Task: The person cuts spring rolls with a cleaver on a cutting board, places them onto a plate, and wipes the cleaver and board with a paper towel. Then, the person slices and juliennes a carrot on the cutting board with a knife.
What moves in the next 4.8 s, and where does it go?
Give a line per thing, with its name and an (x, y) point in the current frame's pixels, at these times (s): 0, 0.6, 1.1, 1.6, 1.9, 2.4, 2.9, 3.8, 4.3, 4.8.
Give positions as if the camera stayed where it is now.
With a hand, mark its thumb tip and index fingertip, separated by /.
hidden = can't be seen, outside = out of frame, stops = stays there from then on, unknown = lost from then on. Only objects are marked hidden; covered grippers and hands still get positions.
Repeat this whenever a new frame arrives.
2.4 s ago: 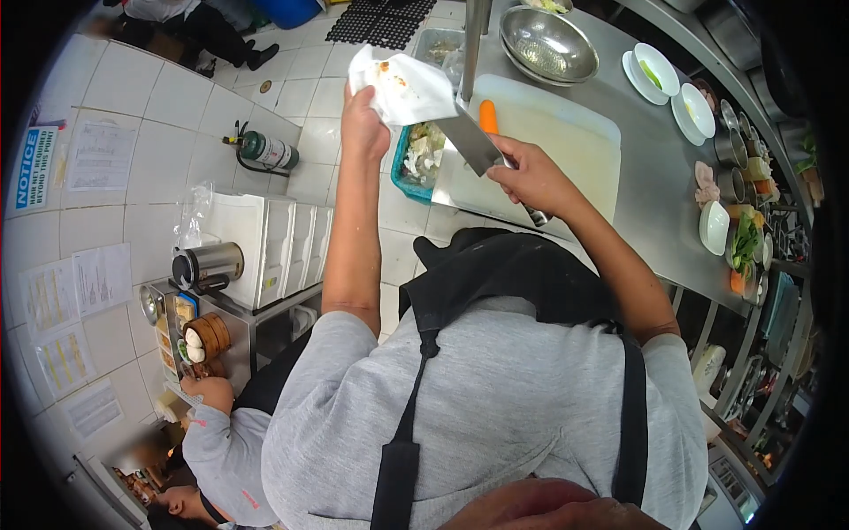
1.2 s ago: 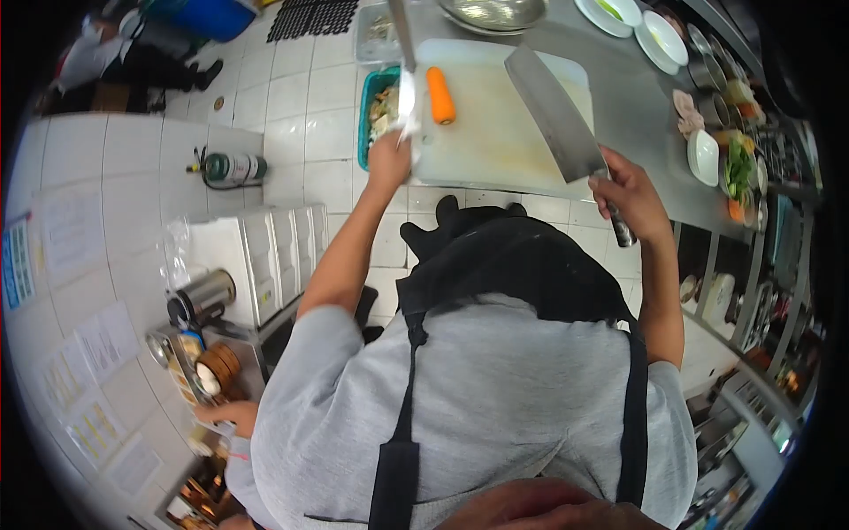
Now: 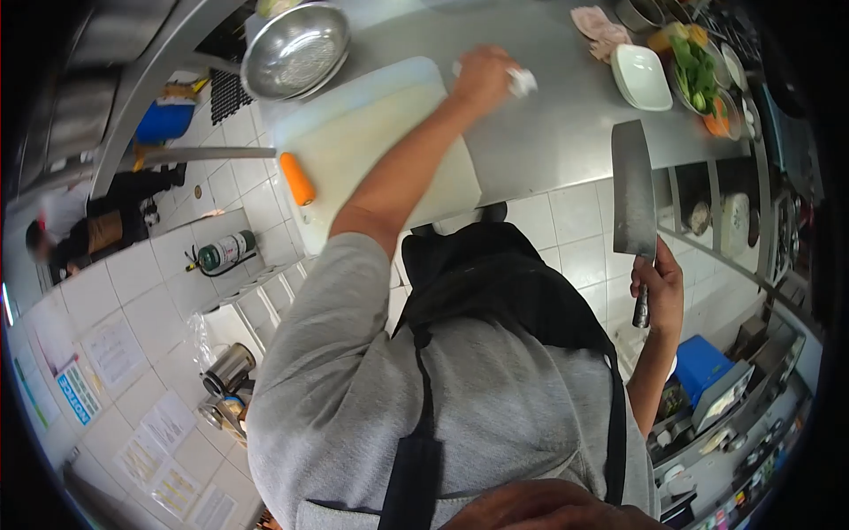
steel cleaver: (634, 205) (653, 240) (651, 242) (643, 225) (627, 199) (544, 161) (489, 171) (510, 192) (591, 208) (626, 216)
white paper towel: (517, 82) (561, 206) (577, 237) (533, 225) (412, 97) (402, 208) (313, 231) (333, 269) (367, 251) (507, 220)
left hand: (497, 70)/(508, 63) (551, 191)/(563, 192) (564, 207)/(575, 213) (521, 199)/(530, 196) (398, 105)/(406, 92) (378, 233)/(383, 215) (329, 255)/(330, 239) (333, 271)/(328, 262) (368, 253)/(352, 246) (504, 236)/(512, 216)
right hand: (638, 259)/(639, 230) (647, 286)/(652, 261) (646, 285)/(651, 258) (641, 268)/(643, 243) (630, 243)/(632, 217) (565, 208)/(560, 177) (514, 220)/(510, 186) (530, 237)/(526, 204) (606, 247)/(601, 220) (636, 256)/(634, 234)

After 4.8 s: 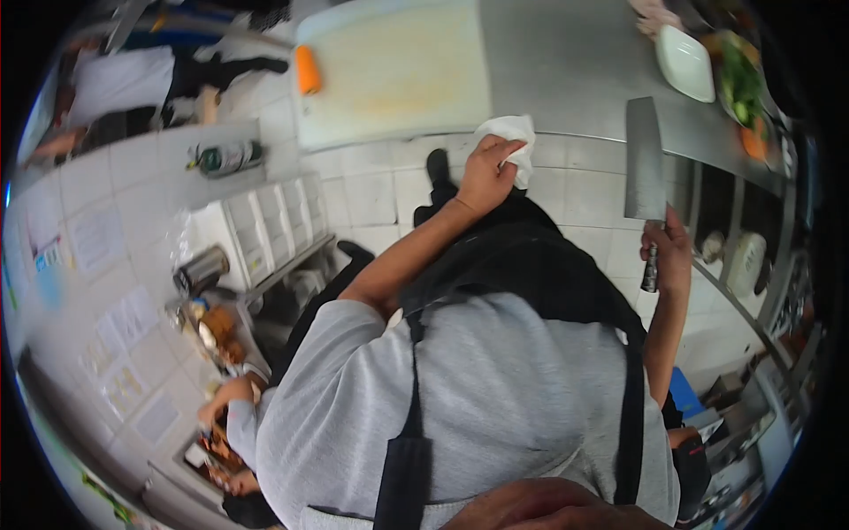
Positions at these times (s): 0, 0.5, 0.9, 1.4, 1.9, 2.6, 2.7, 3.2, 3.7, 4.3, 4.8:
steel cleaver: (645, 176) (670, 236) (679, 252) (672, 288) (659, 290) (674, 172) (634, 127) (454, 69) (448, 56) (435, 56) (403, 71)
white paper towel: (512, 143) (552, 83) (520, 20) (683, 126) (730, 145) (551, 141) (460, 118) (234, 116) hidden hidden hidden
peeled carrot: (308, 70) (308, 70) (308, 70) (308, 70) (308, 70) (308, 70) (308, 70) (308, 70) (307, 71) (391, 81) (393, 82)
left hand: (506, 160)/(519, 140) (533, 96)/(540, 96) (517, 43)/(520, 27) (663, 132)/(677, 125) (716, 166)/(732, 154) (545, 132)/(547, 131) (472, 107)/(466, 120) (219, 109)/(226, 104) (286, 78)/(302, 58) (390, 83)/(383, 57) (395, 83)/(390, 64)
right hand: (648, 222)/(650, 199) (661, 275)/(667, 255) (666, 290)/(674, 268) (655, 319)/(663, 300) (641, 316)/(648, 302) (663, 213)/(667, 192) (637, 175)/(636, 152) (468, 96)/(471, 76) (469, 95)/(474, 82) (464, 97)/(467, 83) (439, 118)/(441, 107)

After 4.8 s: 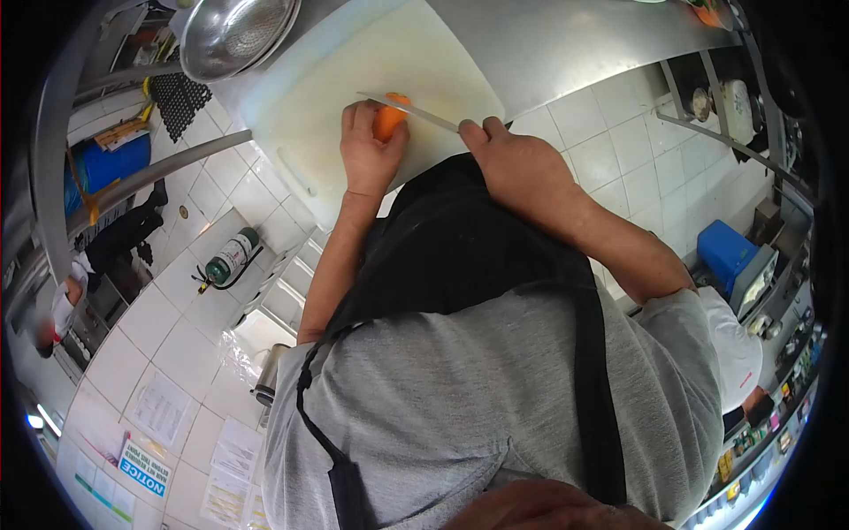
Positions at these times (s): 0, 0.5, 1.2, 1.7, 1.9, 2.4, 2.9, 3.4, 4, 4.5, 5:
steel cleaver: (422, 115) (414, 109) (376, 86) (385, 86) (388, 95) (382, 115) (388, 72) (448, 57) (443, 55) stops
peeled carrot: (387, 121) (385, 117) (384, 115) (347, 140) (348, 130) (350, 129) (349, 127) (346, 139) stops
left hand: (400, 124)/(383, 107) (397, 118)/(379, 102) (393, 119)/(371, 97) (344, 161)/(325, 143) (350, 140)/(338, 120) (355, 137)/(344, 116) (361, 129)/(337, 99) (402, 95)/(400, 77) (263, 188)/(252, 184) (327, 198)/(325, 195) (334, 173)/(322, 164)
right hand: (490, 153)/(486, 140) (482, 145)/(476, 130) (438, 111)/(426, 97) (436, 111)/(425, 96) (438, 122)/(426, 106) (427, 141)/(421, 130) (422, 111)/(420, 87) (455, 92)/(463, 75) unknown

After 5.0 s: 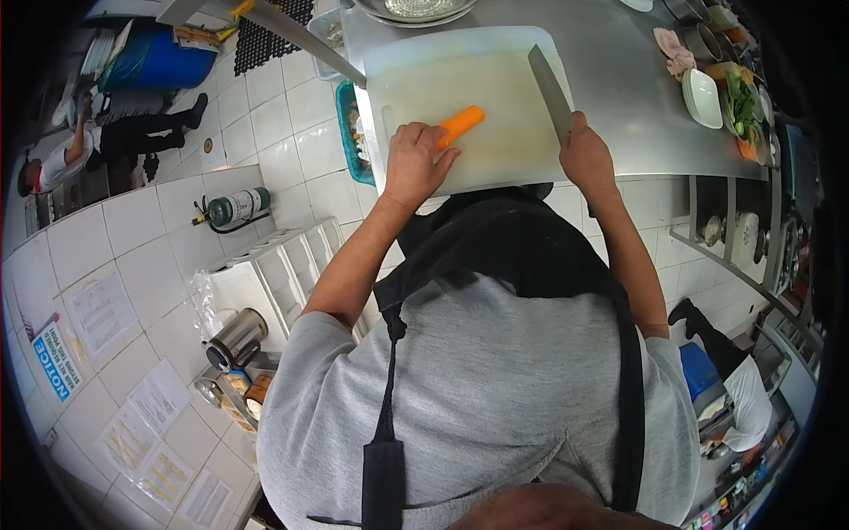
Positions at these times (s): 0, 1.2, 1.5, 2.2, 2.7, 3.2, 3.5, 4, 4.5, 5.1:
steel cleaver: (553, 101) (535, 78) stops
peeled carrot: (455, 129) (446, 124) (450, 121) (431, 132) (437, 131) (448, 132) (451, 131) (453, 132) (446, 131) (442, 131)
left hand: (447, 145)/(444, 132) (363, 126)/(363, 120) (452, 136)/(456, 129) (484, 144)/(444, 115) (489, 145)/(449, 117) (490, 149)/(453, 118) (487, 150)/(453, 117) (485, 152)/(454, 119) (490, 149)/(453, 116) (456, 148)/(459, 115)
right hand: (567, 134)/(576, 124) (571, 125)/(570, 106) (574, 125)/(574, 108) (720, 130)/(724, 114) unknown

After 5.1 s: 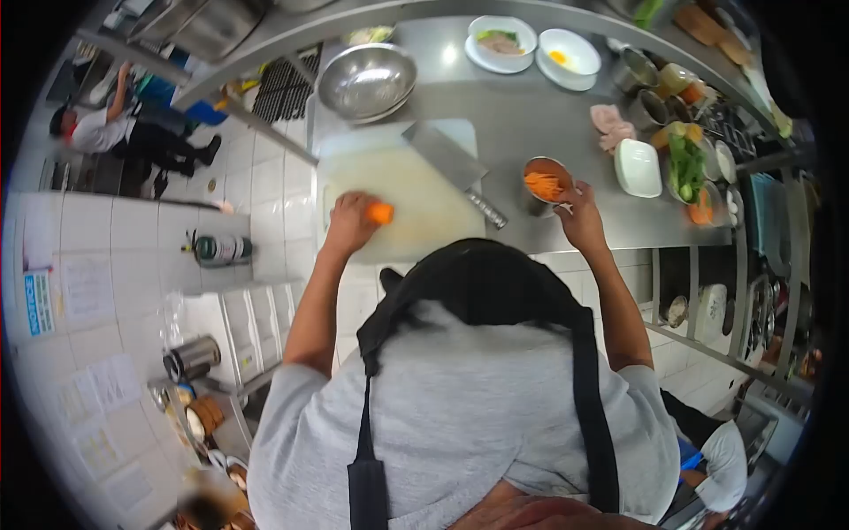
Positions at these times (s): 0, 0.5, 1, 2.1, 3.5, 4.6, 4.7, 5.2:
steel cleaver: (452, 164) (452, 164) (453, 161) (447, 195) (445, 209) (434, 203) (427, 198) (427, 201)
peeled carrot: (370, 211) (392, 197) (393, 202) (412, 209) stops
left hand: (370, 225)/(375, 198) (408, 226)/(394, 179) (412, 231)/(397, 187) (426, 220)/(414, 192) (426, 216)/(421, 201) (428, 216)/(422, 200) (427, 216)/(421, 200) (415, 209)/(413, 195)
right hand: (560, 210)/(562, 197) (516, 210)/(520, 179) (473, 208)/(467, 189) (484, 219)/(475, 204) (494, 229)/(490, 219) (480, 223)/(476, 215) (474, 221)/(470, 212) (468, 222)/(466, 213)

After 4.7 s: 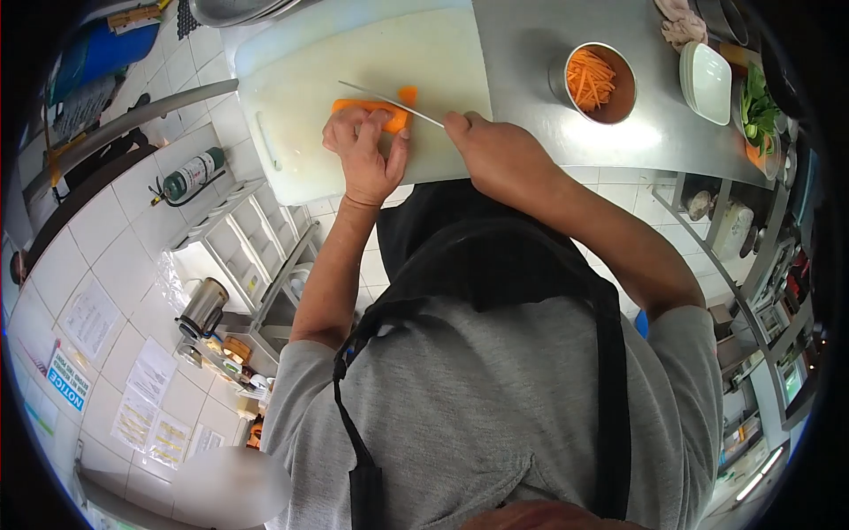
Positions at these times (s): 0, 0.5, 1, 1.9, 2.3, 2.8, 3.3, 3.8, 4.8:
steel cleaver: (401, 106) (399, 110) (421, 131) (374, 96) (410, 133) (374, 101) (397, 127) (383, 105) (383, 110)
left hand: (405, 135)/(392, 115) (384, 135)/(375, 113) stops
right hand: (478, 151)/(471, 136) (469, 151)/(464, 136) (495, 182)/(495, 169) (445, 138)/(435, 120) (482, 192)/(481, 177) (443, 150)/(435, 131) (463, 183)/(462, 167) (443, 154)/(438, 134) (443, 161)/(439, 145)

